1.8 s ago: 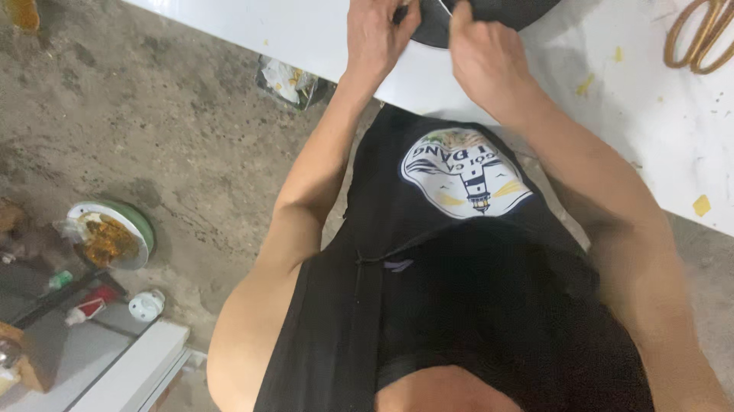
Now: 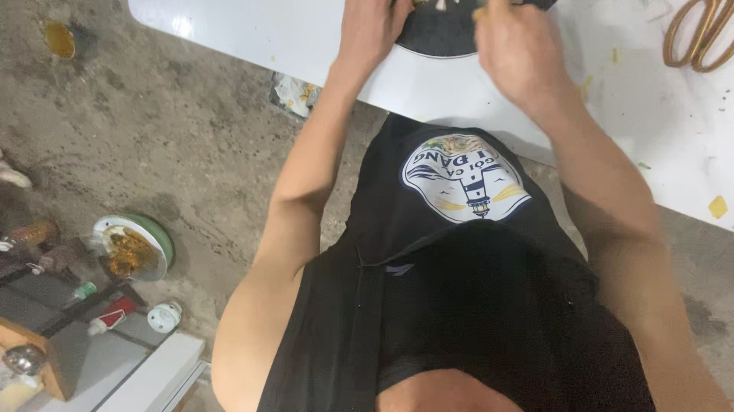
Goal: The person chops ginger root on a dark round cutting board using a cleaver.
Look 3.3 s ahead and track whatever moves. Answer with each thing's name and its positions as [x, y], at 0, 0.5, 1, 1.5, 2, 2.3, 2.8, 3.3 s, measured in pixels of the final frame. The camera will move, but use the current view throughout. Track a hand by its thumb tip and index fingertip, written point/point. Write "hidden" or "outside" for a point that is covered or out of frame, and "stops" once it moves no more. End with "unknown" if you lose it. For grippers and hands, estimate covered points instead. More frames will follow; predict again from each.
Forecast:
steel cleaver knife: hidden [512, 23] [475, 12] [463, 22] [451, 21] [448, 15] [480, 23] [463, 29]
right hand: [478, 18]/[493, 15] [515, 58]/[538, 61] [479, 43]/[498, 43] [479, 60]/[497, 61] [470, 72]/[482, 61] [464, 54]/[481, 51] [495, 66]/[514, 67] [488, 78]/[504, 58]

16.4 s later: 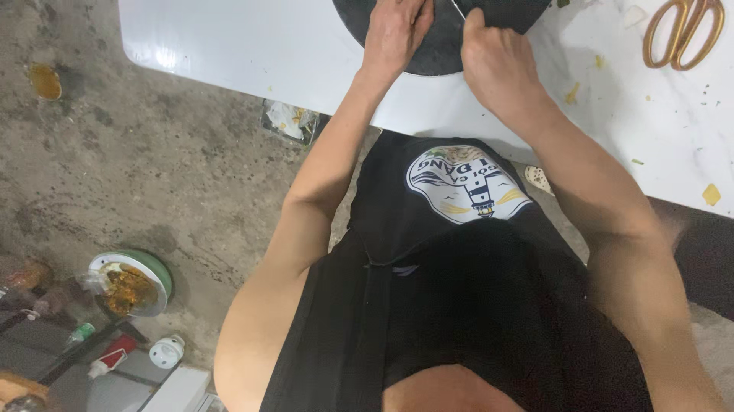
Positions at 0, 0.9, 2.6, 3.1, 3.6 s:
steel cleaver knife: [458, 9] [450, 9] [450, 12] [482, 15] [459, 11]
right hand: [474, 41]/[481, 30] [465, 41]/[468, 30] [460, 51]/[477, 51] [485, 50]/[498, 51] [462, 42]/[474, 24]

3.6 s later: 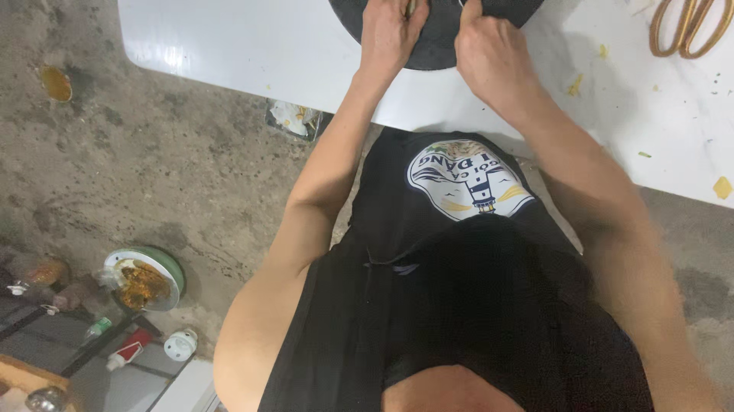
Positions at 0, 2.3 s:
pale ginger root piece: [412, 7] [399, 17]
left hand: outside [410, 15]/[397, 13]
right hand: [464, 35]/[477, 17] [445, 25]/[453, 6]

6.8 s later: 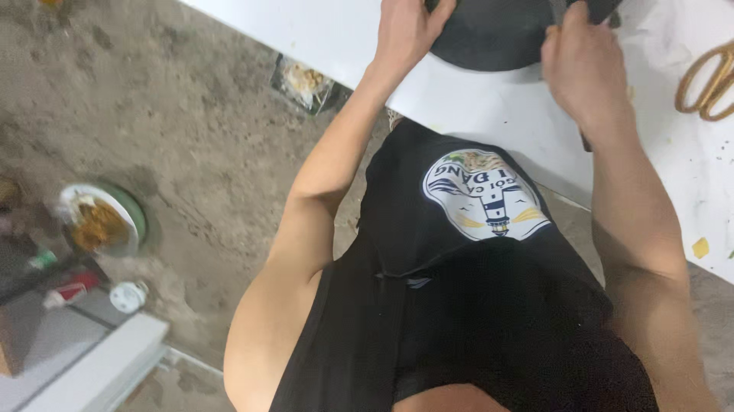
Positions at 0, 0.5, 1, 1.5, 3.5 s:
steel cleaver knife: [559, 11] [532, 8] outside outside [535, 24]
left hand: outside/[434, 4] outside outside [473, 2]/outside unknown
right hand: [558, 31]/[575, 26] [543, 56]/[553, 66] [532, 35]/[538, 24] [520, 36]/[525, 25] [538, 68]/[556, 67]

